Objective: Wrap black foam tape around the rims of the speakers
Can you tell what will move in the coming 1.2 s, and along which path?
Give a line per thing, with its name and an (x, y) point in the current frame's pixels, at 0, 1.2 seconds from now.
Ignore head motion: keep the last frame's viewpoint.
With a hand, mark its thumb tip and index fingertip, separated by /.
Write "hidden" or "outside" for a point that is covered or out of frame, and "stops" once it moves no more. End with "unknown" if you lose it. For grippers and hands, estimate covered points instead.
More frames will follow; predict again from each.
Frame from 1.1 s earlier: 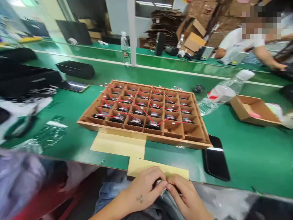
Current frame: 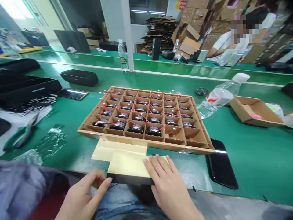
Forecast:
yellow backing sheet with black foam tape: (139, 169) (128, 165)
left hand: (109, 183)/(101, 190) (116, 183)/(123, 164)
right hand: (153, 176)/(145, 160) (138, 137)/(136, 137)

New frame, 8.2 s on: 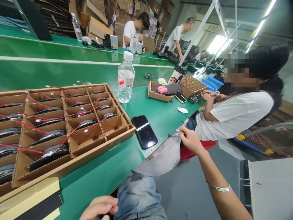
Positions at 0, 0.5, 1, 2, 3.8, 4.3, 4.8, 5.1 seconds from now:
round black speaker with metal frame: (109, 117) (109, 117) (109, 117) (119, 165) (108, 185) stops
thin black foam tape strip: hidden hidden hidden hidden outside (97, 195) (114, 177) (117, 170)
right hand: (180, 134)/(179, 135) (178, 135)/(175, 137) (117, 122)/(112, 124) (99, 144)/(104, 148) (99, 206)/(111, 213) unknown

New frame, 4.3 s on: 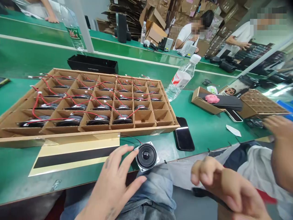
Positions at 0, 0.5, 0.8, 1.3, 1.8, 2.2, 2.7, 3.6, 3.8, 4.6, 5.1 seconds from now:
thin black foam tape strip: (150, 157) (162, 152) (160, 149) (152, 144) (150, 143) (164, 143) (175, 154) (178, 178) (175, 182) (176, 163) (181, 150)
left hand: (135, 172)/(134, 151) (144, 170)/(153, 141) (142, 173)/(151, 141) (142, 173)/(148, 145) (142, 172)/(147, 140) (141, 166)/(147, 144) (143, 166)/(150, 145) (141, 163)/(153, 146) (140, 162)/(154, 146) (147, 162)/(148, 140) (133, 165)/(149, 144)

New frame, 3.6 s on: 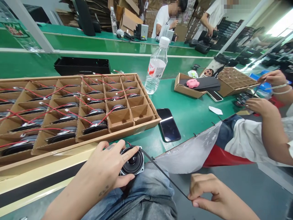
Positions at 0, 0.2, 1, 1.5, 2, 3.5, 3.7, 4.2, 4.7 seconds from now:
thin black foam tape strip: (165, 174) (162, 179) (159, 161) (162, 146) (157, 145) (154, 178) (154, 156) (147, 141) (150, 141)
left hand: (127, 168)/(137, 147) (126, 167)/(138, 147) (131, 166)/(129, 143) (117, 174)/(132, 146) (126, 182)/(129, 150) (132, 175)/(139, 150) (138, 168)/(129, 144) (132, 175)/(126, 144) (125, 181)/(131, 151)
right hand: (189, 200)/(191, 205) (184, 215)/(186, 217) (199, 189)/(196, 188) (195, 155)/(192, 148) (189, 144)/(187, 142) (170, 214)/(168, 211) (173, 171)/(173, 168) (163, 136)/(165, 133) (167, 135)/(169, 135)

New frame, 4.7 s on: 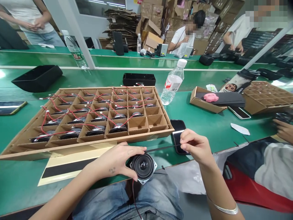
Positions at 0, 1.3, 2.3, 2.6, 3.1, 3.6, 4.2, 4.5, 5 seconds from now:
thin black foam tape strip: (163, 148) (165, 167) (159, 180) (158, 167) (157, 158) (157, 166) (154, 163) (152, 154) (150, 152)
left hand: (136, 181)/(144, 155) (140, 173)/(147, 150) (134, 177)/(152, 158) (135, 176)/(145, 154) (138, 174)/(142, 153) (139, 175)/(146, 155) (143, 168)/(144, 146) (136, 177)/(142, 144) (136, 177)/(142, 152)
right hand: (179, 144)/(181, 145) (180, 181)/(181, 183) (165, 204)/(165, 205) (165, 186)/(164, 187) (165, 162)/(166, 162) (164, 179)/(165, 178) (158, 181)/(156, 174) (159, 157)/(159, 158) (157, 152)/(156, 154)

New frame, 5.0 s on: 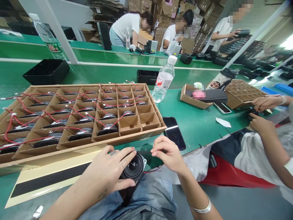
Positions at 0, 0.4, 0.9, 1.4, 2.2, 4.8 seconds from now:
round black speaker with metal frame: (133, 166) (133, 167) (134, 168) (135, 169) (135, 168) (111, 80)
thin black foam tape strip: (144, 152) (144, 155) (145, 157) (145, 161) (144, 165) hidden
left hand: (130, 180)/(135, 153) (131, 176)/(134, 153) (131, 176)/(135, 155) (135, 177)/(139, 156) (135, 177)/(144, 159) (117, 85)/(116, 76)
right hand: (151, 152)/(150, 154) (152, 156)/(151, 157) (150, 159)/(150, 161) (148, 162)/(148, 164) (146, 165)/(147, 167) unknown

